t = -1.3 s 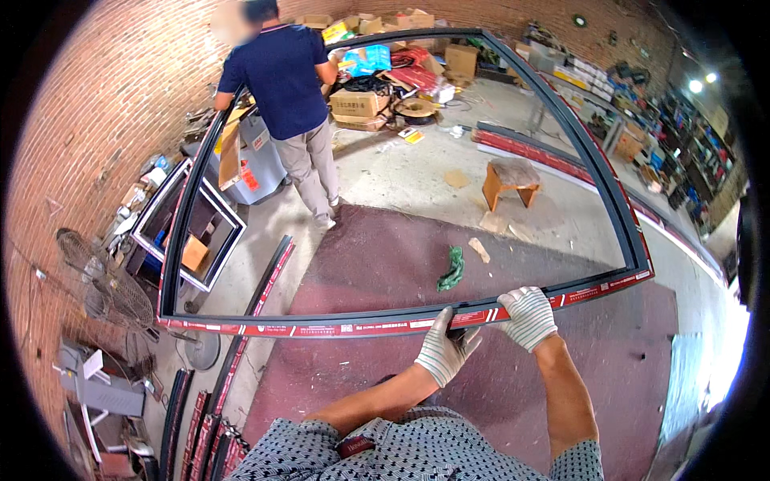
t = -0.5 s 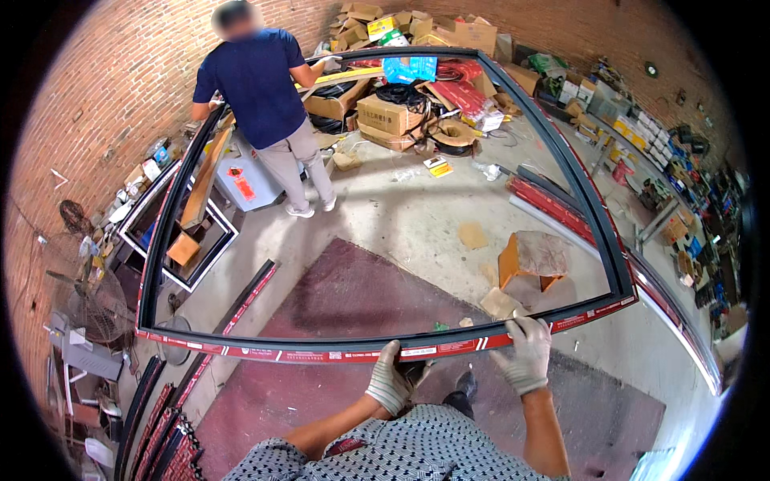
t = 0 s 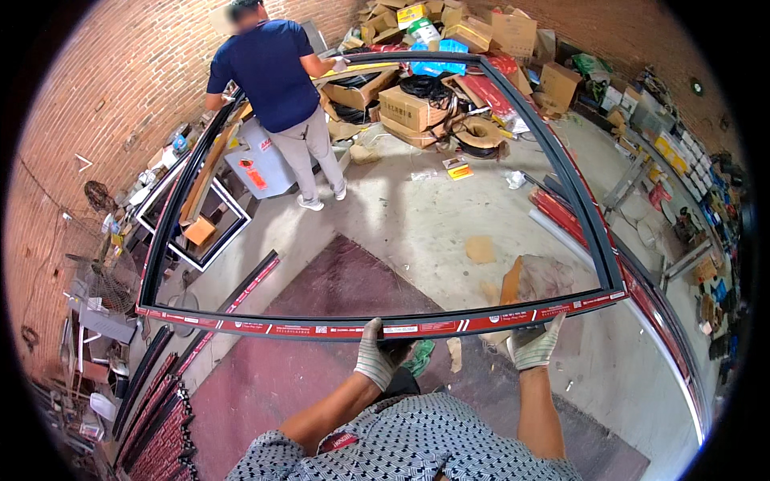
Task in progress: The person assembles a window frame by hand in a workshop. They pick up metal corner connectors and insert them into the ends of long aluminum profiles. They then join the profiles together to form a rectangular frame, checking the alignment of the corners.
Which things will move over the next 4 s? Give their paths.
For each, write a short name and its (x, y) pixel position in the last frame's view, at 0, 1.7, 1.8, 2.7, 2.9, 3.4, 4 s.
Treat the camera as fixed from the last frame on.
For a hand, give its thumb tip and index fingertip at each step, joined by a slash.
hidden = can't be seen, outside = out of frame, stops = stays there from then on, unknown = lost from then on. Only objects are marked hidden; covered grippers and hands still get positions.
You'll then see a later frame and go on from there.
large black aluminum window frame with red tape: (367, 326) (358, 317) (358, 318) (387, 323) (388, 320) (387, 321) hidden
left hand: (377, 320)/(394, 324) (390, 310)/(414, 313) (391, 312)/(414, 314) (375, 401)/(385, 405) (375, 383)/(383, 389) (373, 382)/(379, 388) (378, 375)/(382, 382)

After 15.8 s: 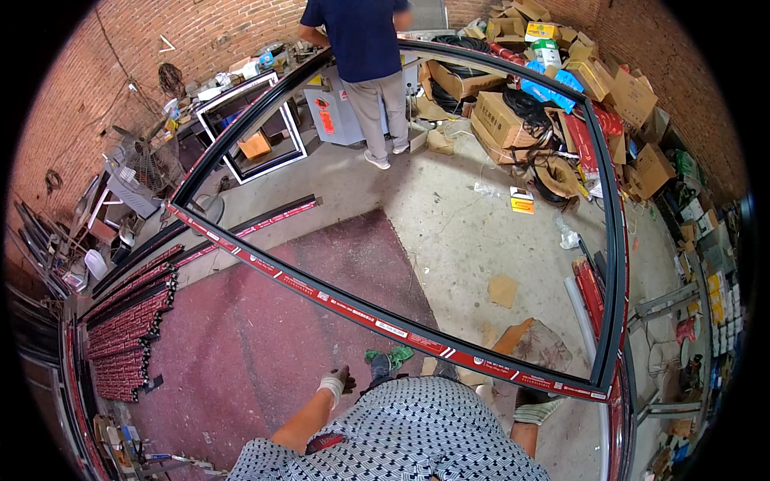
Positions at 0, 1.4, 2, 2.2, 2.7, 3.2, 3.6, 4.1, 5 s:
large black aluminum window frame with red tape: (372, 316) (373, 316) (373, 316) (374, 316) (373, 317) (367, 320) (369, 326) (394, 317) (287, 336)
left hand: (346, 365)/(348, 373) (348, 363)/(344, 368) (349, 364)/(348, 370) (348, 364)/(348, 370) (349, 363)/(345, 368) (373, 353)/(376, 350) (424, 373)/(437, 380) (439, 354)/(451, 355) (290, 345)/(319, 352)
right hand: (571, 386)/(553, 365) (570, 384)/(555, 363) (568, 382)/(553, 361) (568, 382)/(553, 362) (566, 386)/(550, 364) (553, 399)/(538, 378) (548, 398)/(532, 376) (534, 424)/(518, 401) (449, 464)/(442, 451)

